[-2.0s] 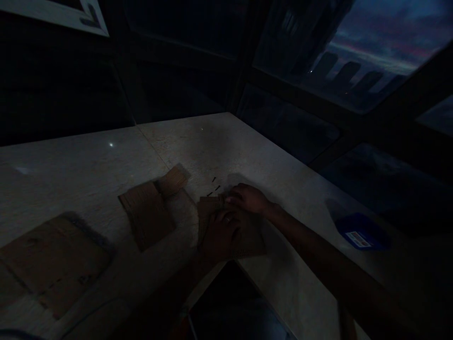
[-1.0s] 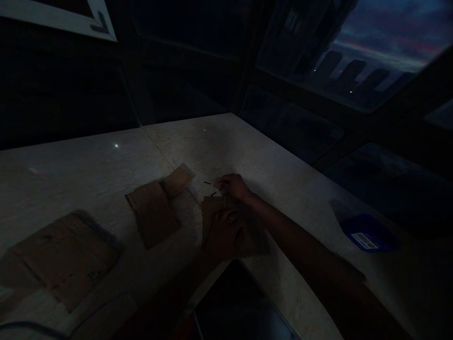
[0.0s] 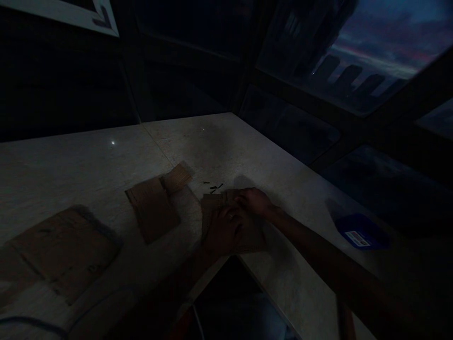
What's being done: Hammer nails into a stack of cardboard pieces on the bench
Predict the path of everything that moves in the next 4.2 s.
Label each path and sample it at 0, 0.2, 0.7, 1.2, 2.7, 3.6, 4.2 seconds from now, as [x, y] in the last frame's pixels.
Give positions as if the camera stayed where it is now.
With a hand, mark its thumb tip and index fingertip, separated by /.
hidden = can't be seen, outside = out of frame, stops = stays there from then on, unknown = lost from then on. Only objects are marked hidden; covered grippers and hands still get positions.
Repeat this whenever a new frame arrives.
left hand: [243, 227]/[243, 223] [242, 227]/[244, 223] [243, 227]/[244, 224] [244, 227]/[245, 219] [234, 219]/[231, 204] unknown
right hand: [234, 199]/[237, 203] [240, 201]/[235, 204] [233, 183]/[232, 188] [207, 186]/[203, 185] [243, 211]/[250, 198] [255, 210]/[261, 202] [266, 206]/[268, 193]

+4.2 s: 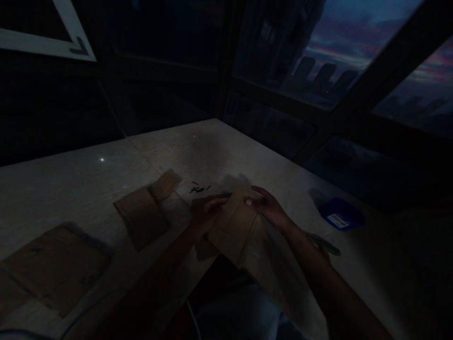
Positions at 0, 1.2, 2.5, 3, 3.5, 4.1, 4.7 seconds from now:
folded brown cardboard piece: [234, 228] [235, 217] [237, 213] [230, 218] stops
left hand: [227, 206]/[227, 201] [220, 207]/[214, 200] [216, 218]/[219, 209] [215, 216]/[222, 204] [224, 222]/[223, 207] [228, 226]/[226, 215] [231, 231]/[227, 214]
right hand: [248, 201]/[251, 189] [252, 215]/[251, 208] [246, 229]/[250, 227] [241, 240]/[242, 244] unknown

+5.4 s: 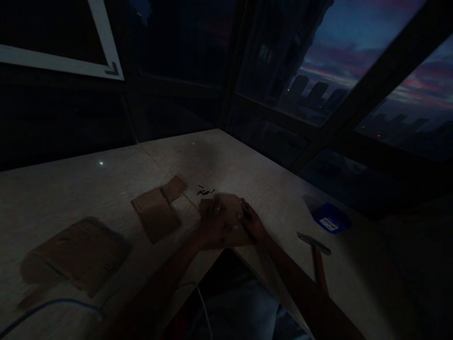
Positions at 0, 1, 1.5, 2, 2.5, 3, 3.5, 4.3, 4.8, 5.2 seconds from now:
wooden-handled hammer: [319, 266] [319, 266] [327, 288] [366, 306] [366, 303] [369, 309] [379, 313] [376, 304] [386, 313] [382, 315]
folded brown cardboard piece: [231, 221] [234, 224] [279, 249] [308, 264] [324, 275] stops
worn brown cardboard piece: [212, 223] [215, 224] [254, 237] [277, 244] [283, 250] stops
small dark nail: hidden hidden hidden hidden hidden hidden hidden hidden [270, 198] [325, 246]
left hand: [236, 228]/[228, 210] [230, 228]/[229, 215] [265, 250]/[264, 232] [295, 264]/[294, 247] [307, 273]/[305, 252] [305, 274]/[306, 251] [233, 199]/[233, 193] unknown
right hand: [238, 214]/[241, 199] [252, 223]/[252, 210] [316, 270]/[318, 271] [350, 277]/[338, 274] [347, 268]/[331, 266] [352, 279]/[341, 276] [381, 290]/[360, 279] [374, 291]/[364, 281] [375, 287]/[367, 282] [368, 283]/[359, 280]

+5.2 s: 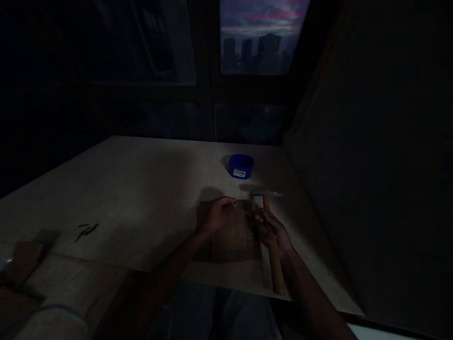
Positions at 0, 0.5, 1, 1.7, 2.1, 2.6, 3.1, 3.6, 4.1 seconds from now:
wooden-handled hammer: [272, 236] [266, 237] [263, 237] [262, 236] [275, 229] [277, 235] [268, 232] [264, 236] [267, 233]
small dark nail: [234, 202] [236, 212] stops
left hand: [236, 205]/[237, 203] [234, 209]/[238, 209] [235, 210]/[239, 209] [237, 212]/[240, 207] [238, 213]/[240, 210] [239, 214]/[242, 213] [238, 215]/[242, 216] [237, 216]/[242, 215] [237, 217]/[241, 220]
right hand: [264, 214]/[262, 213] [252, 218]/[255, 218] [246, 218]/[253, 219] [248, 217]/[252, 219] [265, 216]/[259, 213] [264, 223]/[260, 223] [254, 222]/[252, 226] [250, 226]/[248, 230] [254, 222]/[249, 222]

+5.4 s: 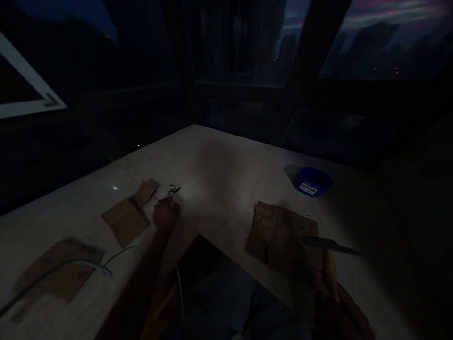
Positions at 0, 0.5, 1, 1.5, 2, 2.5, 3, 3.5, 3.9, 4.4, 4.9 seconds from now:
wooden-handled hammer: [331, 291] [334, 287] [337, 284] [357, 306] [335, 284] [321, 275] [321, 275] [320, 277] [319, 278] [321, 278] [346, 262]
small dark nail: hidden hidden [173, 190] [259, 204] [294, 216] [297, 220] [297, 223] stops
left hand: [176, 203]/[171, 198] [173, 192]/[175, 191] [172, 190]/[174, 190] [260, 199]/[256, 200] [300, 214]/[291, 211] [299, 220]/[296, 218] [296, 222]/[297, 222] [293, 220]/[299, 224] [290, 221]/[297, 225] [288, 222]/[298, 225] [293, 224]/[300, 228]

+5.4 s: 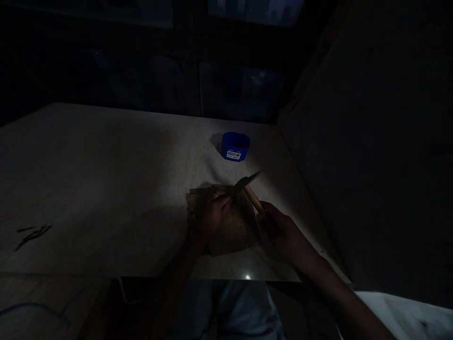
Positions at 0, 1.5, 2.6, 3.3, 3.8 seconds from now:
wooden-handled hammer: [265, 219] [263, 221] [253, 235] [250, 237] [249, 238]
left hand: [231, 200]/[235, 200] [230, 201]/[233, 202] [226, 208]/[232, 196] [230, 205]/[231, 206] [231, 206]/[231, 205]
right hand: [258, 215]/[250, 207] [253, 215]/[246, 205] [240, 226]/[242, 217] [238, 229]/[240, 215] [237, 228]/[240, 215]

